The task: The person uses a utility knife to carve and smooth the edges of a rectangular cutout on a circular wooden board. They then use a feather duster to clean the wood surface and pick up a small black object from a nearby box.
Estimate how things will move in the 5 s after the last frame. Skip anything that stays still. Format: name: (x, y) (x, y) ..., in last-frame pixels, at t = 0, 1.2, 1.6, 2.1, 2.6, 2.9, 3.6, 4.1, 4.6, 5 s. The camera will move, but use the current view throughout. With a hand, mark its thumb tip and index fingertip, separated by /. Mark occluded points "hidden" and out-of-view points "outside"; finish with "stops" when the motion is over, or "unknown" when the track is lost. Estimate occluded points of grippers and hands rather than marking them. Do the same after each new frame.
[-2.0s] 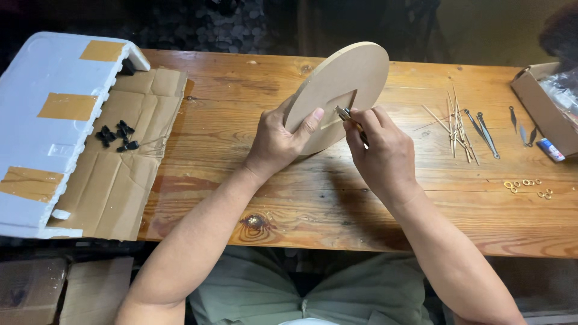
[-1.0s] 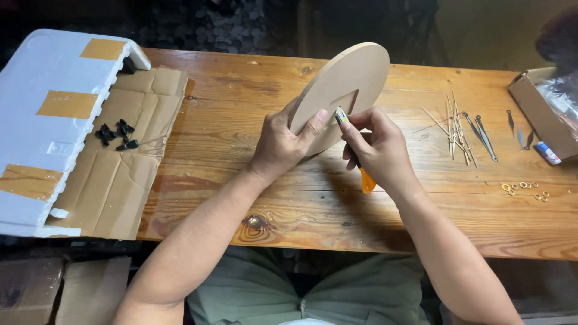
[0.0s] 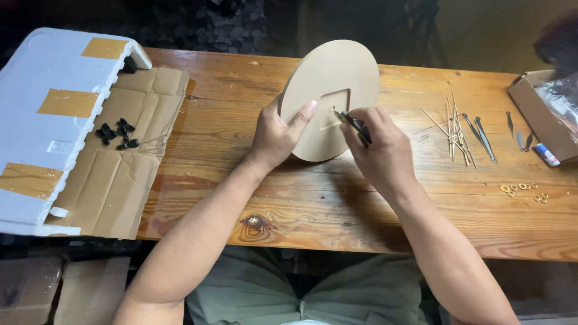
round wooden board: (330, 100) (335, 101) (336, 103) (341, 104) (344, 105) (346, 104) (311, 90) (302, 100) (277, 98) (285, 101)
orange and black utility knife: (359, 132) (361, 131) (362, 134) (364, 132) (366, 137) (362, 151) (401, 114) (379, 129) (496, 155) (520, 149)
left hand: (315, 97)/(305, 107) (320, 102)/(306, 116) (323, 105)/(307, 116) (328, 108)/(315, 114) (329, 112)/(316, 119) (333, 116)/(317, 125) (292, 82)/(286, 89) (283, 85)/(274, 95) (253, 95)/(247, 86) (262, 98)/(260, 86)
right hand: (341, 126)/(348, 118) (348, 122)/(352, 117) (348, 125)/(350, 120) (354, 126)/(356, 120) (350, 128)/(355, 126) (352, 130)/(349, 135) (389, 110)/(396, 106) (372, 128)/(377, 122) (484, 151)/(492, 153) (511, 145)/(517, 140)

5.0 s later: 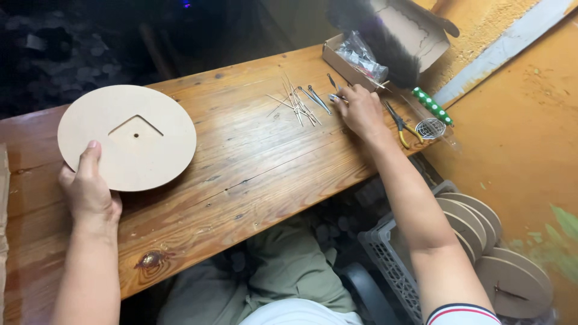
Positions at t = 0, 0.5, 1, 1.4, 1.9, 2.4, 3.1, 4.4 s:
round wooden board: (127, 137) (122, 140) (106, 134) (86, 130) (42, 137) (73, 131) (65, 133) (98, 133)
orange and black utility knife: (341, 101) (353, 114) stops
feather duster: (393, 54) (393, 54) (372, 26) (296, 61) (175, 145) (222, 108) (225, 133) (174, 103)
left hand: (96, 145)/(91, 133) (68, 148)/(85, 140) (31, 143)/(63, 135) (34, 149)/(58, 135) (21, 156)/(36, 144) (21, 158)/(45, 141) outside/(18, 148) (23, 150)/(50, 138)
right hand: (335, 100)/(339, 95) (415, 87)/(426, 78) (407, 89)/(405, 78) (350, 116)/(347, 96) (264, 179)/(242, 162) (270, 153)/(259, 130) (304, 175)/(281, 157) (244, 147)/(231, 126)

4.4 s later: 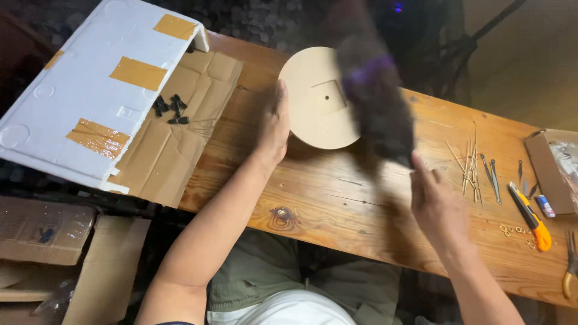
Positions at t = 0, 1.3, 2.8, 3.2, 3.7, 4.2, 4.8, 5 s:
round wooden board: (322, 97) (329, 84) hidden (308, 118) (312, 92) (259, 62) (274, 68) (281, 70)
feather duster: (379, 104) (323, 105) (320, 91) (346, 100) (329, 125) (367, 176) (347, 148) (419, 109)
left hand: (281, 84)/(285, 79) (269, 78)/(278, 83) (286, 84)/(295, 101) (277, 81)/(287, 81) (261, 75)/(276, 68) (198, 78)/(218, 52) (216, 66)/(230, 58) (225, 66)/(239, 59)
right hand: (413, 179)/(413, 153) (374, 172)/(366, 146) (367, 160)/(376, 164) (380, 180)/(391, 182) (382, 181)/(388, 186) (421, 244)/(435, 252) (381, 179)/(390, 183) (411, 146)/(400, 159)

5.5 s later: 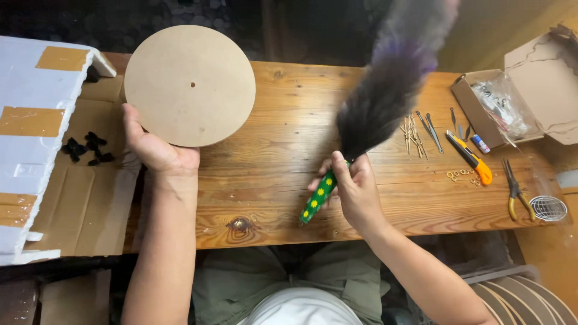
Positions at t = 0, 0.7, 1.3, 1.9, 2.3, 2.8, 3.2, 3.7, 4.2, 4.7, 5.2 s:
round wooden board: (191, 86) (193, 89) (212, 97) (266, 122) (265, 122) (243, 113) (241, 106) (223, 95) (223, 86) (234, 95) (267, 115)
feather duster: (384, 95) (368, 88) (274, 95) (316, 56) (295, 71) (269, 83) (250, 117) (301, 130) (291, 163) (332, 88) (322, 64)
left hand: (125, 93)/(141, 78) (128, 93)/(142, 81) (149, 89)/(173, 85) (214, 91)/(224, 92) (211, 97)/(232, 103) (203, 101)/(211, 101) (181, 88)/(211, 78) (169, 90)/(190, 76) (168, 92)/(212, 91) (174, 81)/(198, 79) (213, 91)/(226, 91)
right hand: (338, 154)/(332, 160) (342, 131)/(336, 140) (321, 156)/(329, 159) (306, 117)/(316, 111) (302, 140)/(312, 123) (317, 136)/(322, 133) (325, 170)/(310, 142) (372, 190)/(359, 162) (376, 202)/(359, 174) (363, 151)/(360, 128) (323, 117)/(327, 118)

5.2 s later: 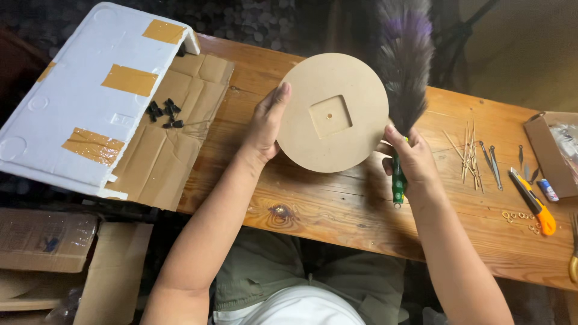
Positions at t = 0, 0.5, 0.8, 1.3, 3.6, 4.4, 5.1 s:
round wooden board: (331, 113) (334, 120) (335, 121) (332, 118) (334, 109) (358, 107) (346, 110)
feather duster: (404, 72) (391, 77) (393, 70) (406, 70) (551, 79) stops
left hand: (289, 81)/(298, 83) (300, 95)/(298, 113) (297, 91)/(295, 101) (283, 82)/(287, 87) (288, 89)/(294, 84) (355, 115)/(309, 68) (318, 88)/(329, 90)
right hand: (385, 125)/(388, 127) (370, 128)/(375, 131) (369, 139)/(377, 130) (371, 147)/(382, 141) unknown

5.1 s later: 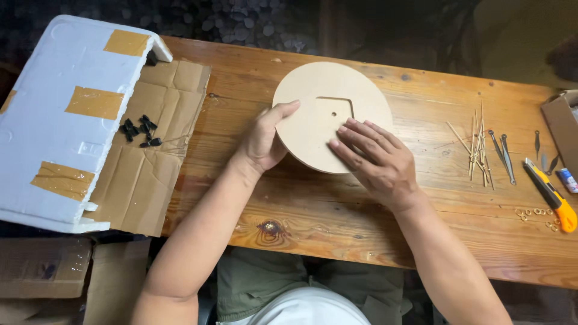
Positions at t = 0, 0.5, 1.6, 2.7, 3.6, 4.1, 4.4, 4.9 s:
round wooden board: (332, 116) (335, 108) (343, 110) (339, 107) (347, 112) (353, 114) stops
orange and black utility knife: (551, 196) (551, 196) (551, 196) (550, 184) (383, 149) (382, 146) (375, 152) (377, 152)
left hand: (298, 96)/(312, 95) (296, 107)/(301, 93) (313, 121)/(322, 102) (306, 118)/(302, 118) (322, 128)/(326, 115) (330, 137)/(336, 122) stops
right hand: (341, 160)/(329, 143) (368, 132)/(412, 90) (403, 119)/(406, 114) (543, 189)/(556, 177) (374, 149)/(367, 134) (375, 151)/(368, 138) (370, 153)/(364, 142) (368, 153)/(362, 141)

